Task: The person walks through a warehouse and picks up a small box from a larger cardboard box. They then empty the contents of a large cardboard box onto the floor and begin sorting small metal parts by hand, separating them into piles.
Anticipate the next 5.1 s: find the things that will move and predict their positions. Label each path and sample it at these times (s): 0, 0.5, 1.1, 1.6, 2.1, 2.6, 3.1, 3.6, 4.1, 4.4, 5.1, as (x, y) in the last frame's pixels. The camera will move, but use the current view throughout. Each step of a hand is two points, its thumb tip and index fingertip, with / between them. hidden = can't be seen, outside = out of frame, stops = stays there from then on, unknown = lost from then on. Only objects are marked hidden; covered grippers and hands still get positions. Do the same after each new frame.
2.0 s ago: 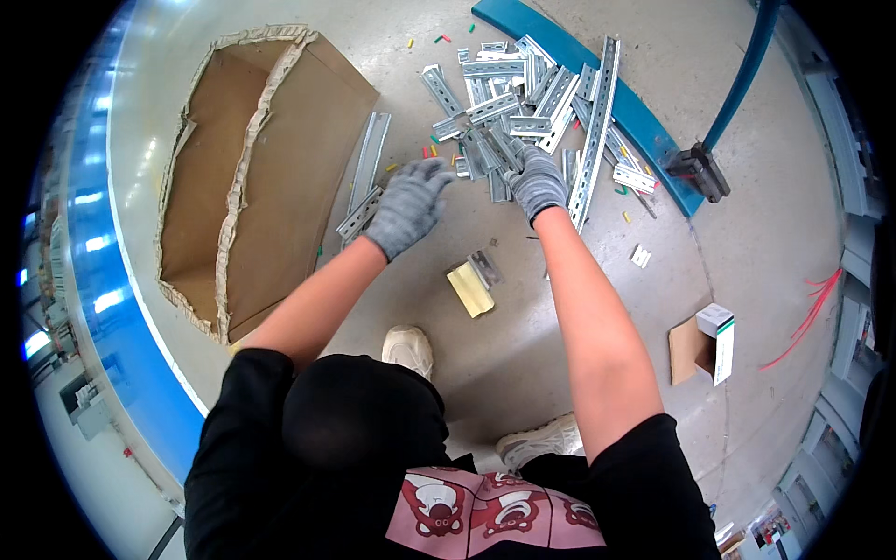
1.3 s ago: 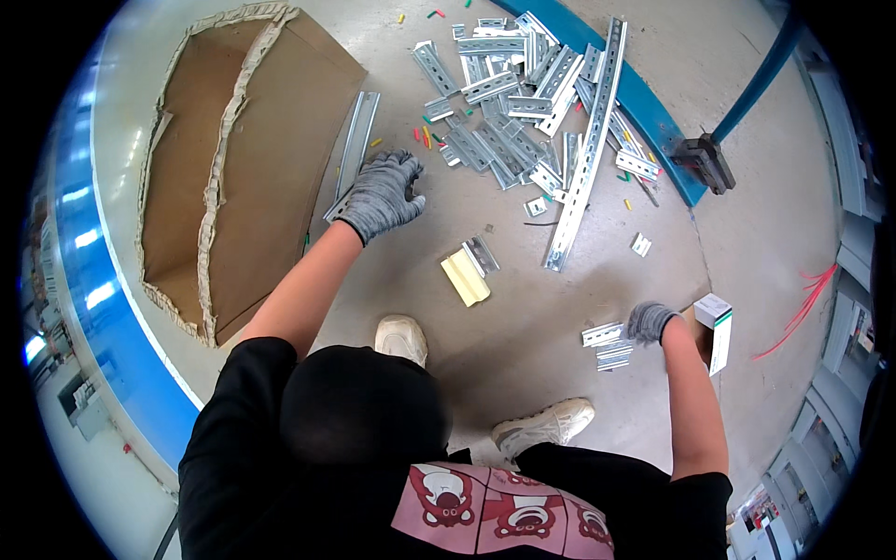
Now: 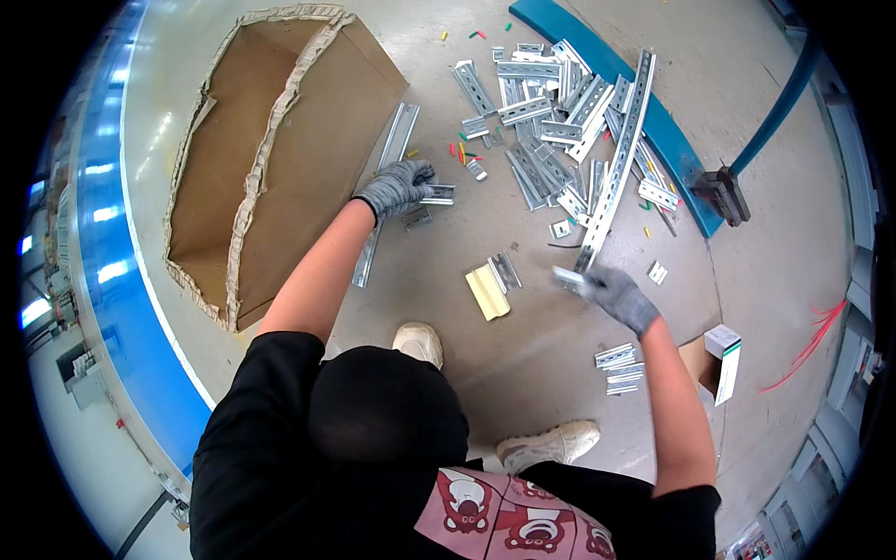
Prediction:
short slotted metal rail: (571, 280) (620, 348) (620, 348) (620, 348) hidden hidden hidden hidden hidden hidden hidden
short slotted metal rail: (525, 111) (542, 109) (531, 186) (586, 272) (607, 368) stops
short slotted metal rail: hidden hidden hidden (526, 176) (526, 192) (467, 226) (485, 227) stops
short slotted metal rail: hidden hidden hidden hidden hidden (527, 187) (615, 354) (615, 354) hidden hidden hidden
short slotted metal rail: hidden hidden hidden hidden hidden hidden hidden hidden (548, 187) (548, 195) (569, 217)
left hand: (429, 194)/(429, 182) (524, 133)/(531, 106) (504, 176)/(515, 163) (490, 180)/(496, 167) (492, 179)/(502, 168) (457, 188)/(468, 178) (510, 200)/(525, 176) (549, 172)/(557, 147) (480, 168)/(473, 158) (463, 164)/(471, 147) (535, 222)/(538, 197)
right hand: (584, 292)/(585, 286) (623, 334)/(621, 324) (548, 210)/(545, 204) (606, 280)/(606, 274) (598, 276)/(598, 271) (546, 195)/(553, 186) (613, 319)/(618, 311) (624, 335)/(629, 331) (566, 191)/(566, 180) (568, 193)/(570, 185) (587, 228)/(581, 230)

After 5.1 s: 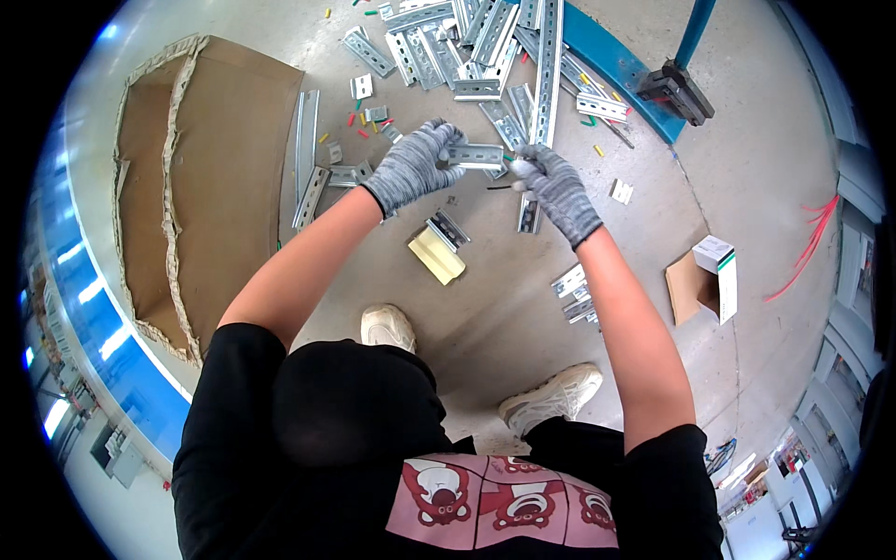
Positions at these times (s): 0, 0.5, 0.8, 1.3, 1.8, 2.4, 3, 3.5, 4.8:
long slotted metal rail: (546, 101) (546, 101) (546, 101) (546, 93) (567, 69) (573, 111) (573, 111) (573, 111) (547, 102)
short slotted metal rail: (477, 155) (578, 283) (578, 283) (578, 283) hidden hidden hidden hidden hidden
short slotted metal rail: hidden (493, 132) (493, 132) (493, 132) (425, 154) (427, 158) (427, 158) (427, 158) hidden
short slotted metal rail: hidden (492, 111) (449, 161) hidden hidden hidden (389, 167) (389, 167) hidden
short slotted metal rail: (477, 90) (477, 90) (477, 90) (477, 90) (477, 90) (446, 114) hidden hidden hidden
short slotted metal rail: (522, 108) (522, 108) (522, 108) (522, 108) (522, 108) (495, 156) (500, 158) (500, 158) hidden
short slotted metal rail: (448, 231) (448, 231) (448, 231) (448, 231) (448, 231) (448, 231) (448, 238) (503, 247) hidden
pale yellow block: (435, 255) (435, 255) (435, 255) (435, 255) (435, 255) (435, 255) (437, 264) (432, 276) (432, 276)
left hand: (459, 171)/(457, 144) (486, 136)/(497, 122) (438, 158)/(442, 146) (412, 150)/(435, 131) (400, 162)/(404, 146) (441, 115)/(444, 95) (439, 220)/(440, 209) (472, 223)/(475, 213) (537, 134)/(531, 121)
right hand: (518, 161)/(514, 165) (594, 247)/(594, 239) (582, 271)/(574, 267) (526, 149)/(524, 143) (546, 129)/(555, 114) (509, 142)/(518, 122) (613, 262)/(615, 253) (515, 239)/(512, 230) (518, 217)/(524, 209)

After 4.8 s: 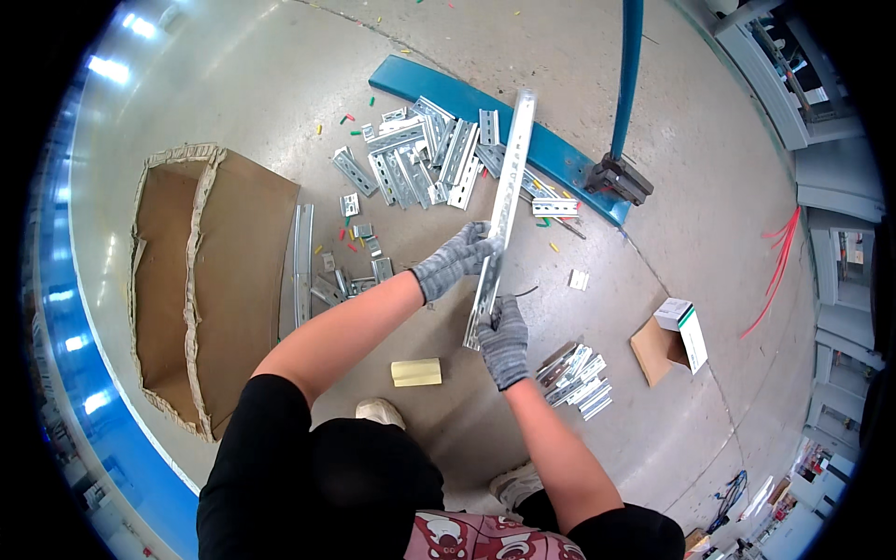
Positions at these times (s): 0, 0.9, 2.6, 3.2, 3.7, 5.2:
long slotted metal rail: (505, 210) (306, 208) stops
short slotted metal rail: (354, 172) (357, 168) (388, 240) (388, 240) hidden hidden
short slotted metal rail: hidden hidden (343, 157) (422, 252) stops
left hand: (498, 241)/(494, 228) (369, 194)/(335, 154) (366, 182)/(354, 165) (384, 195)/(385, 192) (417, 219)/(406, 203) (450, 326)/(453, 306)
right hand: (488, 315)/(493, 307) (478, 324)/(495, 281) (469, 336)/(490, 284) (458, 261)/(467, 237) (505, 313)/(505, 307) (513, 320)/(514, 314)

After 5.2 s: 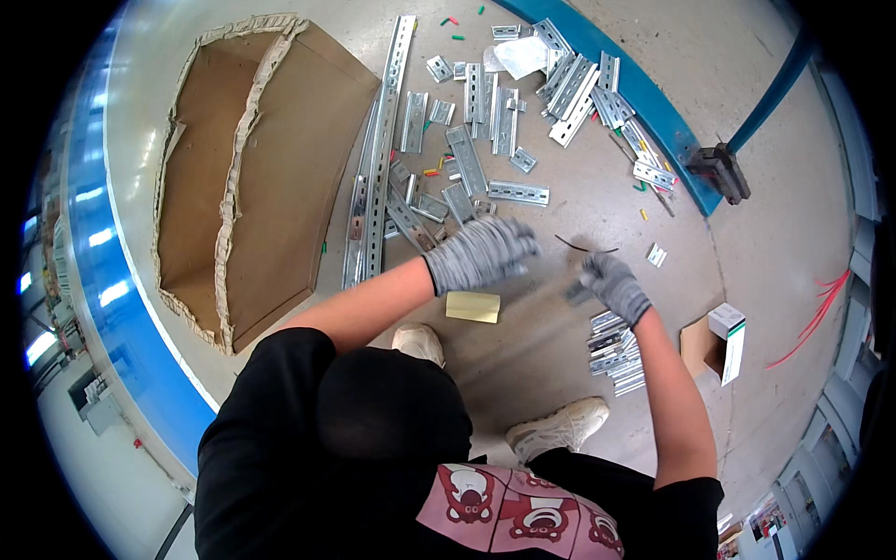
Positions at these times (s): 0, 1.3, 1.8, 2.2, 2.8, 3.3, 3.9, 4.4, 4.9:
white plastic bag: (517, 57) (517, 57) (517, 57) (495, 20) (466, 36) stops
medium slotted metal rail: (575, 115) (584, 98) (604, 134) (604, 134) (604, 134) (604, 134) (604, 134) (604, 134) (569, 170)
short slotted metal rail: (553, 39) (553, 39) (550, 36) (555, 44) (532, 74) (530, 66) (534, 92) (614, 238) (609, 327)
left hand: (522, 267)/(529, 246) (546, 88)/(539, 84) (539, 71)/(546, 42) (535, 45)/(531, 39) (504, 87)/(504, 69) (514, 75)/(515, 60) (518, 110)/(507, 97) (546, 160)/(539, 130) (513, 171)/(512, 156)
right hand: (580, 275)/(581, 269) (563, 277)/(575, 235) (563, 283)/(578, 240) (563, 286)/(579, 242) (570, 267)/(584, 232) (563, 227)/(571, 203) (536, 106)/(548, 106) (608, 233)/(603, 225) (603, 212)/(603, 205)

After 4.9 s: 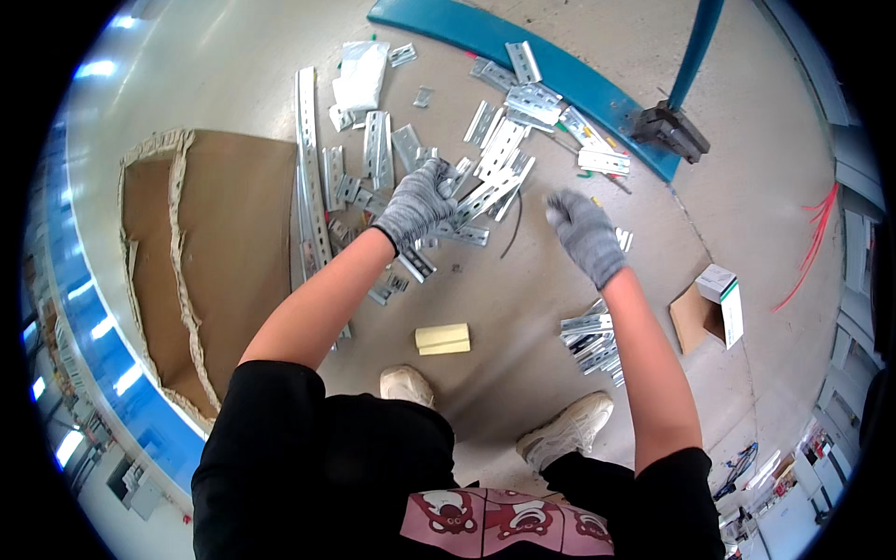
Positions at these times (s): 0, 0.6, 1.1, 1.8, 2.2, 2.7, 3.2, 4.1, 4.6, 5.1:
medium slotted metal rail: (490, 193) (447, 243) stops
medium slotted metal rail: hidden (438, 176) (462, 178) (508, 197) stops
short slotted metal rail: hidden (500, 188) (499, 174) (544, 278) (535, 333) stops
short slotted metal rail: hidden hidden hidden hidden hidden (501, 149) (534, 204) (524, 226) (551, 325) hidden
short slotted metal rail: hidden hidden hidden (479, 121) (479, 121) (479, 121) (479, 121) (479, 121) (479, 123) (552, 283)
left hand: (453, 193)/(449, 178) (430, 171)/(442, 169) (448, 175)/(459, 172) (487, 192)/(474, 170) (473, 201)/(464, 176) (440, 201)/(427, 177) (482, 163)/(485, 130) (491, 178)/(490, 169) (472, 129)/(463, 123) (485, 101)/(489, 80)
right hand: (555, 212)/(555, 203) (506, 192)/(502, 180) (463, 192)/(462, 185) (546, 273)/(544, 264) (556, 211)/(562, 206) (522, 153)/(518, 123) (532, 222)/(551, 189) (528, 241)/(530, 220) (581, 258)/(578, 241) (559, 269)/(557, 261)

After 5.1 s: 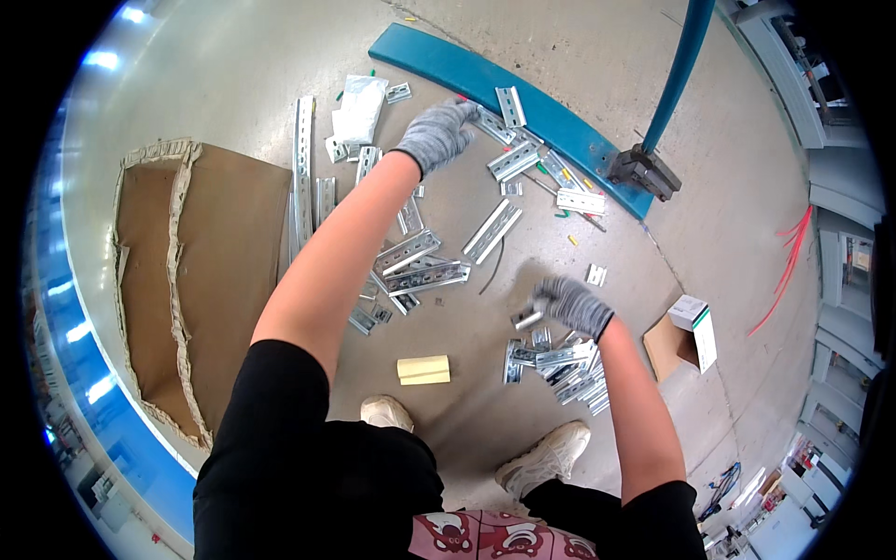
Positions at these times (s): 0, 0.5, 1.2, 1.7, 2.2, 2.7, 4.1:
short slotted metal rail: (491, 125) (468, 167) (512, 221) (512, 216) (515, 313) stops
short slotted metal rail: (514, 161) (514, 161) (514, 161) (514, 161) (510, 176) (467, 189) hidden
short slotted metal rail: (511, 106) (511, 106) (511, 106) (511, 106) (511, 106) (511, 106) (527, 211)
left hand: (471, 142)/(476, 122) (455, 176)/(454, 151) (487, 193)/(488, 177) (489, 198)/(492, 194) (499, 193)/(488, 155) (454, 201)/(453, 187) (494, 175)/(496, 168)
right hand: (536, 303)/(533, 296) (549, 312)/(552, 277) (527, 224)/(524, 210) (555, 217)/(542, 207) (536, 293)/(535, 278) (542, 273)/(543, 258) (525, 221)/(532, 218)

